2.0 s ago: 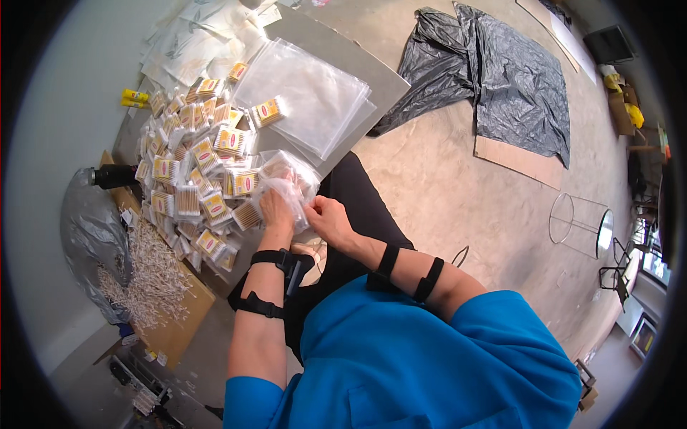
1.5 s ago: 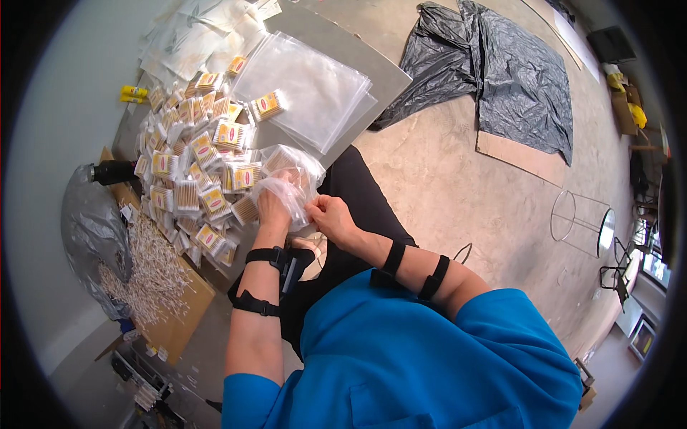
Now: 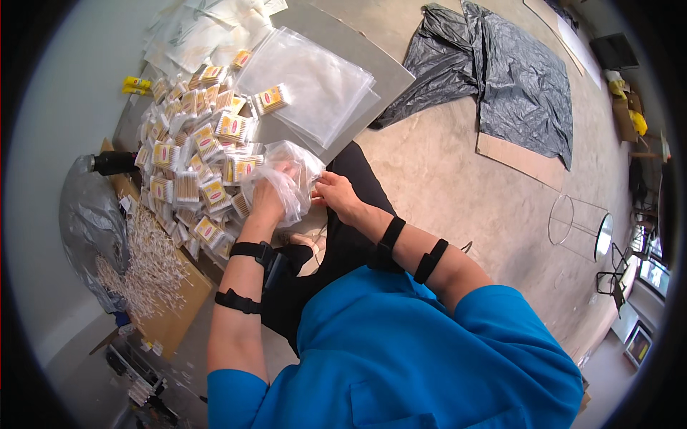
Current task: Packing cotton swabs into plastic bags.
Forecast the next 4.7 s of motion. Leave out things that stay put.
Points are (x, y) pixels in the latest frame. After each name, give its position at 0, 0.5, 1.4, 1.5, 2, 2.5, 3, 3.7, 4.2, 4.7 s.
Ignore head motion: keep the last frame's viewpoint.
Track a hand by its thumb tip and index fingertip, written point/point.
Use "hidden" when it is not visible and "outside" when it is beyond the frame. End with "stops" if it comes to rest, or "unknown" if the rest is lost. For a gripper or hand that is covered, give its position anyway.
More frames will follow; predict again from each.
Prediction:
clear plastic bag: (286, 179) (282, 179) (273, 198) (275, 196) (274, 202) (300, 195) (278, 190) (274, 189) (286, 167) (289, 164)
pack of cotton swabs: (288, 166) (288, 168) (283, 173) (282, 173) (279, 176) (288, 180) (275, 183) (277, 186) hidden hidden
left hand: (296, 180)/(297, 169) (287, 181)/(287, 170) (267, 185)/(263, 172) (267, 186)/(268, 178) (258, 225)/(233, 218) (274, 224)/(270, 201) (260, 200)/(250, 187) (286, 223)/(289, 200) (297, 199)/(299, 183) (304, 171)/(295, 170)
right hand: (316, 184)/(308, 177) (331, 173)/(331, 164) (314, 167)/(309, 155) (311, 165)/(310, 155) (307, 176)/(306, 162) (321, 179)/(316, 172) (311, 174)/(314, 150) (274, 151)/(264, 145) (305, 194)/(331, 174) (284, 197)/(293, 203)

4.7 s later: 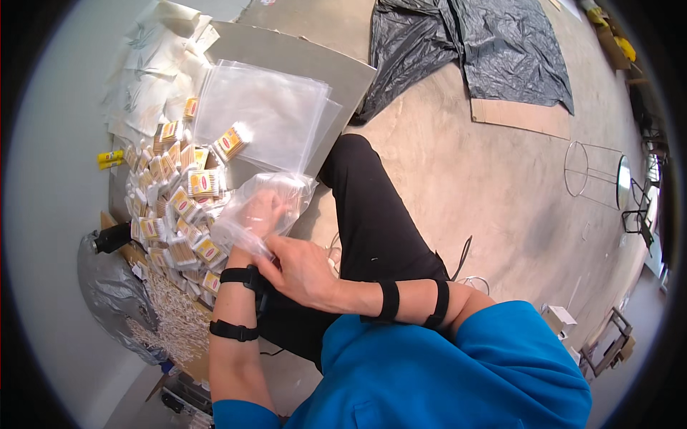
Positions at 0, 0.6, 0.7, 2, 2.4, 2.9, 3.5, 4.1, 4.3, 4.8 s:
clear plastic bag: (264, 209) (255, 212) (258, 211) (262, 222) (260, 227) (257, 229) (262, 226) (255, 215) (251, 216) (244, 247)
left hand: (286, 205)/(278, 207) (279, 210)/(266, 205) (284, 211)/(269, 205) (283, 219)/(272, 212) (277, 209)/(251, 185) (275, 210)/(250, 186) (280, 217)/(255, 183) (256, 225)/(261, 203) (257, 237)/(260, 225) (207, 243)/(197, 230)
right hand: (262, 255)/(275, 255) (250, 268)/(265, 265) (252, 266)/(265, 260) (312, 200)/(321, 209) (306, 199)/(316, 203) (299, 205)/(292, 200) (314, 196)/(317, 201) (310, 202)/(310, 196) (299, 193)/(289, 180) (247, 218)/(240, 219)

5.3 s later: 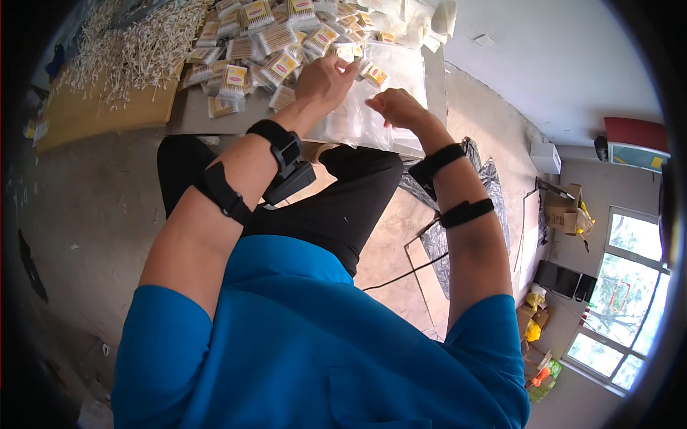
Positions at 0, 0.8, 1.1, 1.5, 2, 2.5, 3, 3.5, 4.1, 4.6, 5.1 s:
clear plastic bag: (354, 116) (350, 73) (355, 81) (372, 96) (367, 99) (356, 110) (351, 113) (360, 124) (357, 134) (356, 137) (362, 134)
pack of cotton swabs: (341, 105) (330, 103) (339, 111) (361, 114) (351, 114) (345, 121) (340, 117) hidden hidden hidden hidden
left hand: (352, 72)/(340, 72) (298, 79)/(321, 96) (318, 77)/(355, 90) (314, 95)/(310, 99) (328, 115)/(319, 105) (359, 88)/(351, 79) (324, 125)/(323, 130) (332, 118)/(328, 120) (333, 107)/(328, 110) (327, 121)/(322, 121) (331, 121)/(327, 123)
right hand: (370, 108)/(374, 114) (384, 36)/(378, 47) (379, 34)/(378, 50) (374, 68)/(380, 82) (382, 75)/(377, 85) (365, 97)/(359, 100) (352, 106)/(354, 104) (349, 118)/(348, 118) (341, 123)/(344, 119) stops

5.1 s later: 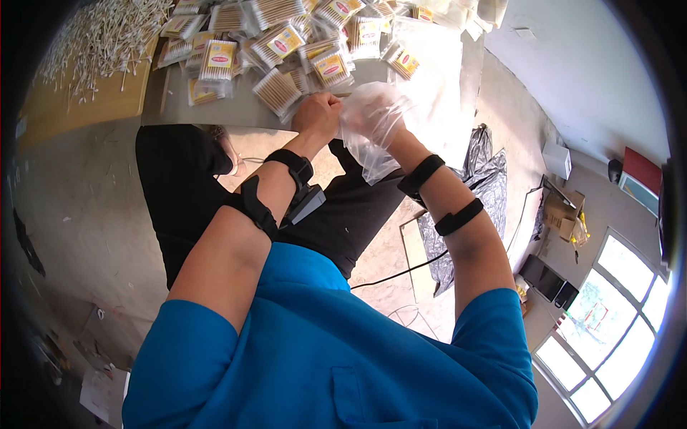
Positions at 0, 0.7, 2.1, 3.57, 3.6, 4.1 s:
clear plastic bag: (375, 127) (377, 124) (379, 126) (375, 92) (377, 93) (381, 104)
pack of cotton swabs: hidden hidden (367, 110) (354, 80) (356, 81) (357, 99)
left hand: (339, 106)/(335, 107) (344, 137)/(342, 139) (349, 142)/(346, 141) (339, 96)/(327, 88) (339, 94)/(328, 88) (342, 94)/(339, 94)
right hand: (346, 110)/(354, 105) (351, 114)/(348, 105) (348, 110)/(362, 94) (392, 97)/(387, 94) (387, 99)/(383, 95) (367, 93)/(363, 89)

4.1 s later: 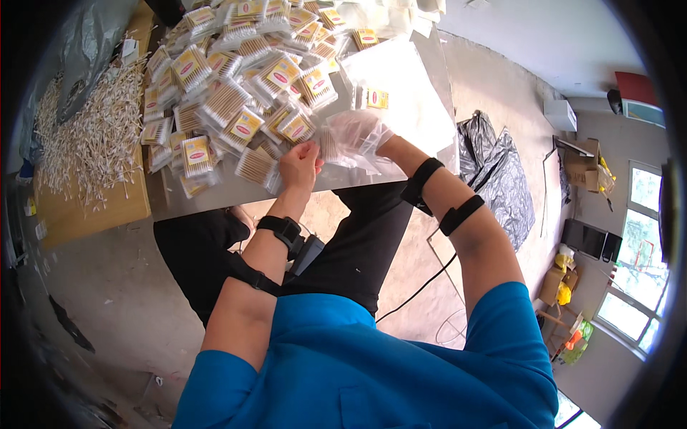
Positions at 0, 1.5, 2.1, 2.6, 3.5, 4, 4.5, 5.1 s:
clear plastic bag: (354, 140) (354, 153) (356, 155) (354, 156) (356, 158) (363, 160) (347, 172) (336, 175)
pack of cotton swabs: (331, 144) (334, 166) (334, 164) (335, 163) (331, 156) (345, 160) (361, 166) (344, 169)
left hand: (314, 145)/(313, 144) (319, 141)/(316, 138) (322, 140)/(321, 140) (312, 178)/(309, 171) (302, 172)/(298, 158) (353, 150)/(349, 136) (322, 206)/(314, 198) (325, 173)/(334, 157)
right hand: (338, 136)/(334, 132) (332, 155)/(336, 151) (330, 160)/(325, 151) (324, 158)/(326, 148) (347, 152)/(338, 141) (366, 169)/(353, 163) (362, 181)/(382, 170) (343, 205)/(356, 191)

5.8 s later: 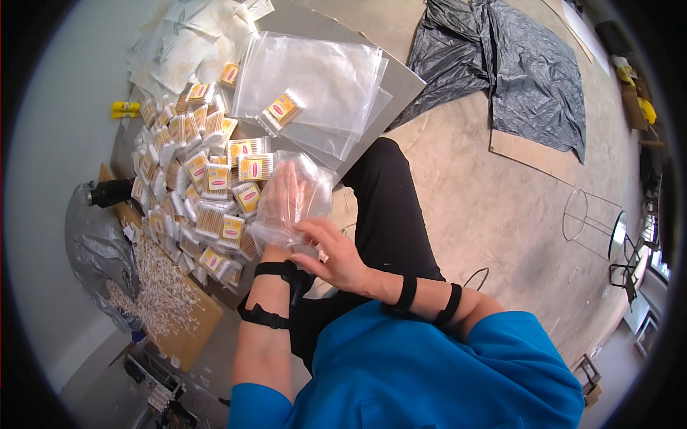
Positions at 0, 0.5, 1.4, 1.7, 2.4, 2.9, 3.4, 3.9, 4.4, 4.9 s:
clear plastic bag: (294, 199) (293, 200) (287, 203) (288, 204) (296, 200) (288, 200) (279, 197) (288, 199) stops
left hand: (301, 184)/(290, 164) (302, 178)/(294, 178) (301, 195)/(290, 177) (308, 199)/(292, 176) (311, 192)/(304, 174) (296, 182)/(288, 177) (284, 178)/(288, 169) (301, 201)/(295, 184) (300, 194)/(294, 188) (294, 196)/(294, 186)
right hand: (305, 246)/(300, 227) (319, 206)/(329, 206) (332, 191)/(332, 194) (333, 193)/(333, 194) (335, 196)/(334, 200) (342, 195)/(336, 196) (340, 190)/(334, 198) (333, 200)/(334, 201) (327, 205)/(325, 206) (325, 219)/(333, 235)

